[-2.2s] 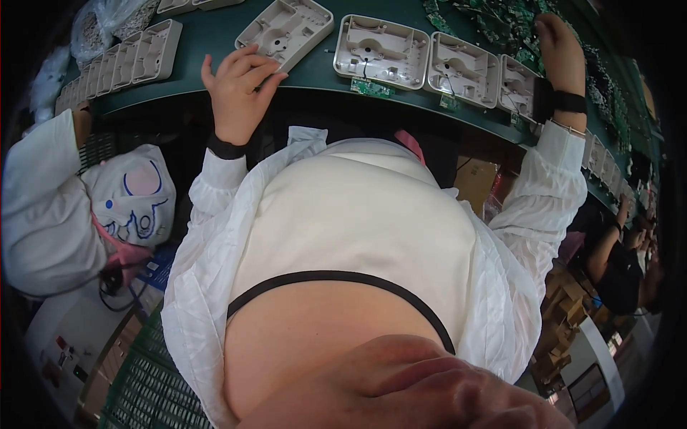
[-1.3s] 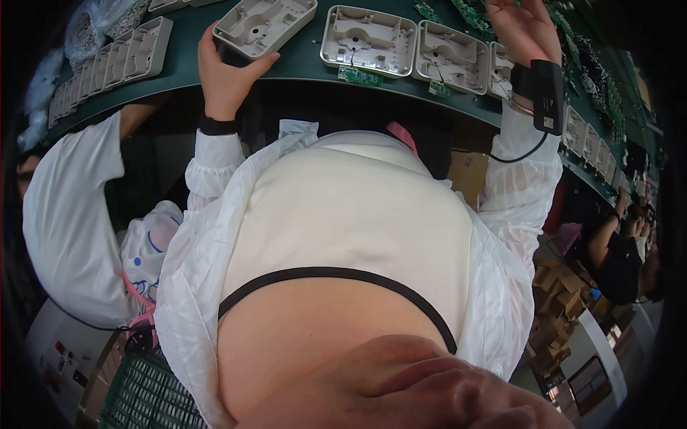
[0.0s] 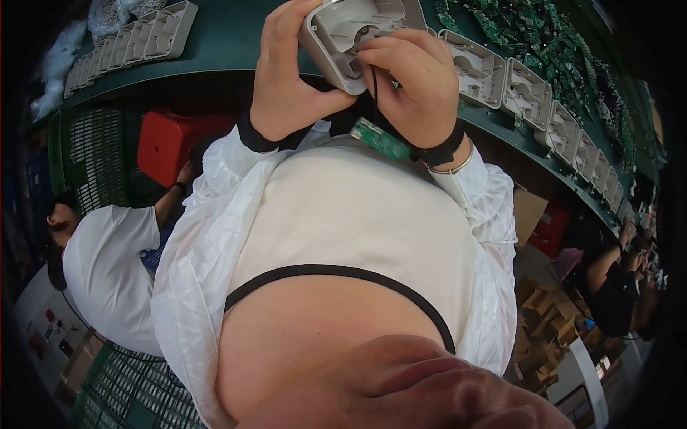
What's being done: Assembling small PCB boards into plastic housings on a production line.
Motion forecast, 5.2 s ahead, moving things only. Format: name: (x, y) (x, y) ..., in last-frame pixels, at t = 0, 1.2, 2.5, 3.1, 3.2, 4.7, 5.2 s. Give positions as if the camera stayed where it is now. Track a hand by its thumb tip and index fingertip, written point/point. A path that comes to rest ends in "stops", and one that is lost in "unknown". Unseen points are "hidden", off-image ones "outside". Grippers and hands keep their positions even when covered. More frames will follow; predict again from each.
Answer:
white plastic housing: (360, 38) (351, 43) (326, 88) (324, 92) (322, 93) (276, 55) (274, 52)
green circuit board with wire: (381, 139) (365, 97) (348, 145) (343, 142) (343, 140) (271, 97) (270, 92)
left hand: (363, 83)/(287, 18) (353, 97)/outside (332, 133)/(255, 64) (333, 147)/(260, 62) (332, 148)/(262, 64) (239, 90)/(231, 62) (228, 83)/(228, 57)
right hand: (373, 63)/(366, 55) (377, 75)/(374, 50) (377, 134)/(361, 132) (359, 149)/(352, 140) (357, 148)/(351, 139) (409, 80)/(422, 71) (487, 91)/(503, 92)

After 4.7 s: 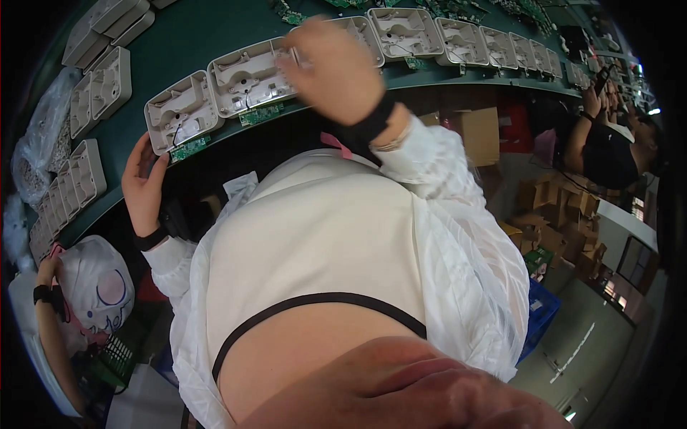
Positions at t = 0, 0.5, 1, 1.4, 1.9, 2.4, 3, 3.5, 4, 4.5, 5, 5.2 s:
white plastic housing: (182, 112) (182, 109) (181, 112) (168, 116) (149, 122) stops
white plastic housing: (250, 77) (250, 77) (234, 84) (223, 81) (220, 76) (236, 70) stops
white plastic housing: (360, 38) (360, 38) (336, 45) (332, 41) (319, 36) stops
white plastic housing: (406, 32) (405, 28) (409, 22) (416, 20) (412, 15) (390, 24) stops
white plastic housing: (459, 41) (459, 41) (468, 40) (468, 38) (467, 35) (446, 36) stops
white plastic housing: (497, 47) (497, 47) (507, 48) (508, 48) (513, 49) stops
white plastic housing: (110, 82) (110, 82) (110, 82) (110, 82) (110, 82) (110, 82) (47, 157) (94, 152) (99, 146) (98, 146) (90, 153) (84, 156)
green circuit board with wire: (190, 149) (188, 145) (193, 146) (185, 147) (169, 151) stops
green circuit board with wire: hidden hidden hidden hidden hidden hidden hidden hidden hidden outside outside (74, 94)
green circuit board with wire: (261, 114) (261, 114) (262, 111) (257, 110) (244, 110) stops
green circuit board with wire: hidden (334, 84) (346, 79) (349, 75) hidden hidden hidden hidden hidden hidden hidden hidden
left hand: (162, 155)/(149, 134) (151, 153)/(145, 131) (150, 156)/(153, 128) (144, 160)/(154, 126) (138, 161)/(151, 125) (73, 147)/(61, 140) (65, 162)/(59, 157) (104, 186)/(100, 178) (111, 182)/(91, 168) (114, 172)/(73, 159) (103, 189)/(61, 173) (99, 196)/(51, 182)
right hand: (287, 61)/(293, 49) (369, 47)/(384, 42) (382, 38)/(394, 35) (394, 34)/(403, 29) (398, 30)/(413, 26) (382, 35)/(394, 28) (239, 18)/(249, 4) outside outside outside outside (79, 115)/(78, 112)

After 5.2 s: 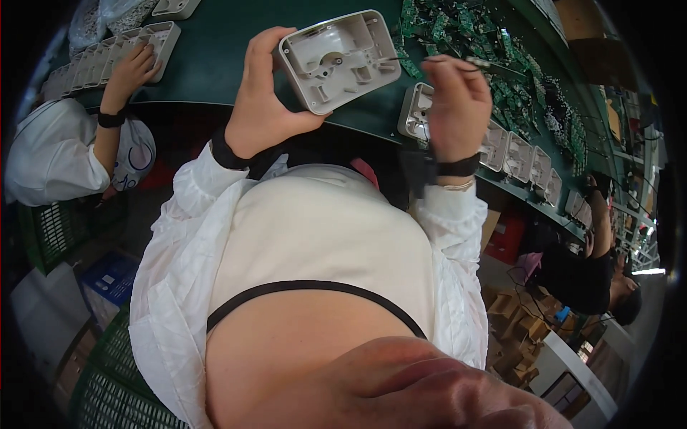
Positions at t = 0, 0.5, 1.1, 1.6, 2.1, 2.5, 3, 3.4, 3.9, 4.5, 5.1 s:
white plastic housing: (340, 60) (345, 72) (349, 75) (345, 92) (313, 108) (302, 76) (306, 97) (322, 109) (328, 105) (311, 114) (316, 107)
green circuit board with wire: (478, 63) (429, 68) (370, 59) (339, 79) (312, 86) (314, 64) (327, 77) (330, 105) (334, 141) (321, 157) (316, 156)
left hand: (322, 109)/(296, 32) (326, 116)/(310, 38) (321, 122)/(308, 44) (317, 140)/(296, 63) (293, 154)/(260, 86) (283, 130)/(261, 56) (286, 147)/(270, 63) (300, 159)/(286, 72) (305, 149)/(290, 70) (303, 165)/(266, 87) (305, 154)/(284, 73)
right hand: (450, 67)/(447, 61) (374, 89)/(375, 84) (345, 107)/(348, 95) (327, 124)/(338, 126) (296, 135)/(303, 133) (300, 102)/(310, 89) (341, 102)/(342, 87) (346, 143)/(352, 152) (346, 157)/(345, 143) (331, 172)/(328, 157) (322, 150)/(326, 138)

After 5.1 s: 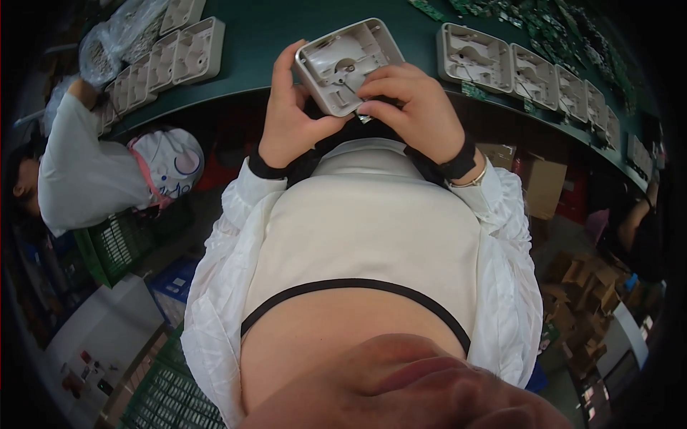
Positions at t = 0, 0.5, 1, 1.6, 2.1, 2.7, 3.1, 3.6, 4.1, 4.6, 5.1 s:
white plastic housing: (474, 58) (474, 58) (474, 58) (474, 58) (489, 64) (547, 85) (554, 87) stops
white plastic housing: (534, 77) (534, 77) (534, 77) (534, 77) (542, 82) (580, 101) stops
white plastic housing: (571, 93) (571, 93) (571, 93) (571, 93) (578, 97) (602, 112) stops
white plastic housing: (596, 105) (596, 105) (596, 105) (588, 100) (612, 113) (624, 122) (619, 120) stops
white plastic housing: (613, 128) (613, 128) (613, 128) (613, 128) (607, 121) (619, 130) (632, 135) stops
white plastic housing: (349, 66) (387, 44) (402, 45) (404, 47) (412, 46) (493, 63) (507, 67) stops
green circuit board with wire: (473, 92) (473, 92) (473, 92) (473, 92) (484, 96) (544, 113) (553, 117) stops
green circuit board with wire: (364, 117) (380, 97) (393, 81) (408, 81) (415, 81) (497, 96) (510, 100) stops
left hand: (351, 115)/(306, 42) (363, 84)/(342, 33) (366, 79)/(359, 39) (364, 72)/(361, 32) (366, 75)/(366, 34) (457, 95)/(455, 57) (479, 100)/(477, 67) outside outside outside outside
right hand: (365, 106)/(366, 93) (378, 83)/(384, 77) (390, 80)/(395, 72) (571, 93)/(597, 111) (597, 118)/(606, 127) (619, 132)/(625, 143) (601, 153)/(605, 149) (570, 138)/(571, 127) (564, 182)/(568, 174) (559, 181)/(564, 173) (569, 115)/(568, 100)

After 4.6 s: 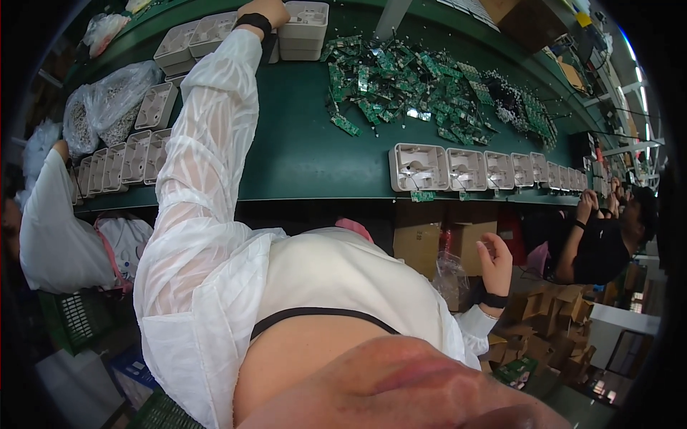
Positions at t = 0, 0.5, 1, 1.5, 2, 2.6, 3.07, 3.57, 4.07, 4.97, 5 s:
white plastic housing: (304, 17) (317, 67) (299, 158) (294, 162) (297, 158) (308, 165) (312, 170) (312, 170) (307, 167) (311, 176) (311, 176)
white plastic housing: hidden (274, 53) (259, 130) (252, 144) stops
green circuit board with wire: hidden hidden (395, 89) (410, 55) (379, 95) (336, 154) (331, 161) (336, 160) (323, 197) (323, 208) (324, 210)
left hand: (281, 14)/(272, 14) (282, 66)/(268, 69) (269, 153)/(259, 154) (271, 188)/(251, 166) (296, 205)/(254, 166) (301, 205)/(267, 162) (304, 210)/(274, 165) (300, 211)/(273, 163) (299, 211)/(265, 160) (304, 215)/(272, 167) (304, 215)/(272, 167)
right hand: (481, 245)/(485, 236) (475, 192)/(475, 178) (402, 78)/(395, 85) (425, 46)/(421, 47) (332, 140)/(330, 133) (315, 180)/(314, 173) (311, 188)/(309, 183) (331, 170)/(337, 156) (325, 202)/(323, 189) (325, 213)/(320, 201) (325, 214)/(321, 202)

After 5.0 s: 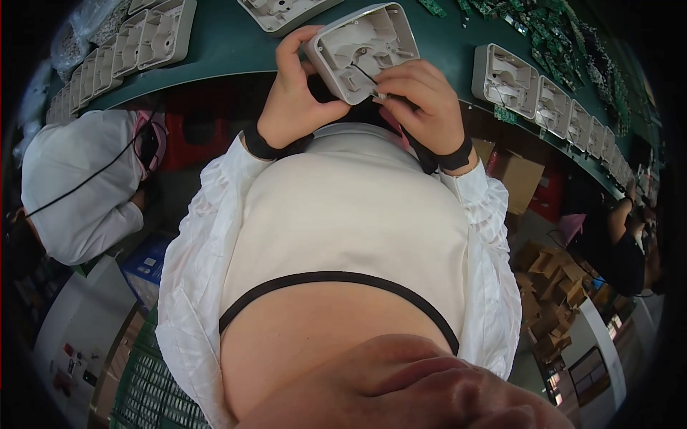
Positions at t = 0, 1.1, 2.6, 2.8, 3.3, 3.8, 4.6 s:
white plastic housing: (363, 53) (360, 55) (434, 44) stops
white plastic housing: (288, 8) (288, 8) outside (295, 0) (290, 6) (286, 11) (261, 11)
green circuit board with wire: (379, 95) (362, 105) (434, 80) stops
green circuit board with wire: hidden hidden (521, 23) (516, 21) outside outside outside
left hand: (352, 97)/(316, 30) (352, 101)/(321, 26) (288, 37)/outside (290, 42)/outside (292, 47)/outside (289, 54)/(238, 2) (283, 54)/(226, 9)
right hand: (384, 101)/(382, 85) (374, 99)/(374, 88) (548, 9)/(538, 10) (549, 10)/(538, 11) (579, 26)/(578, 23) outside (290, 9)/(287, 3)

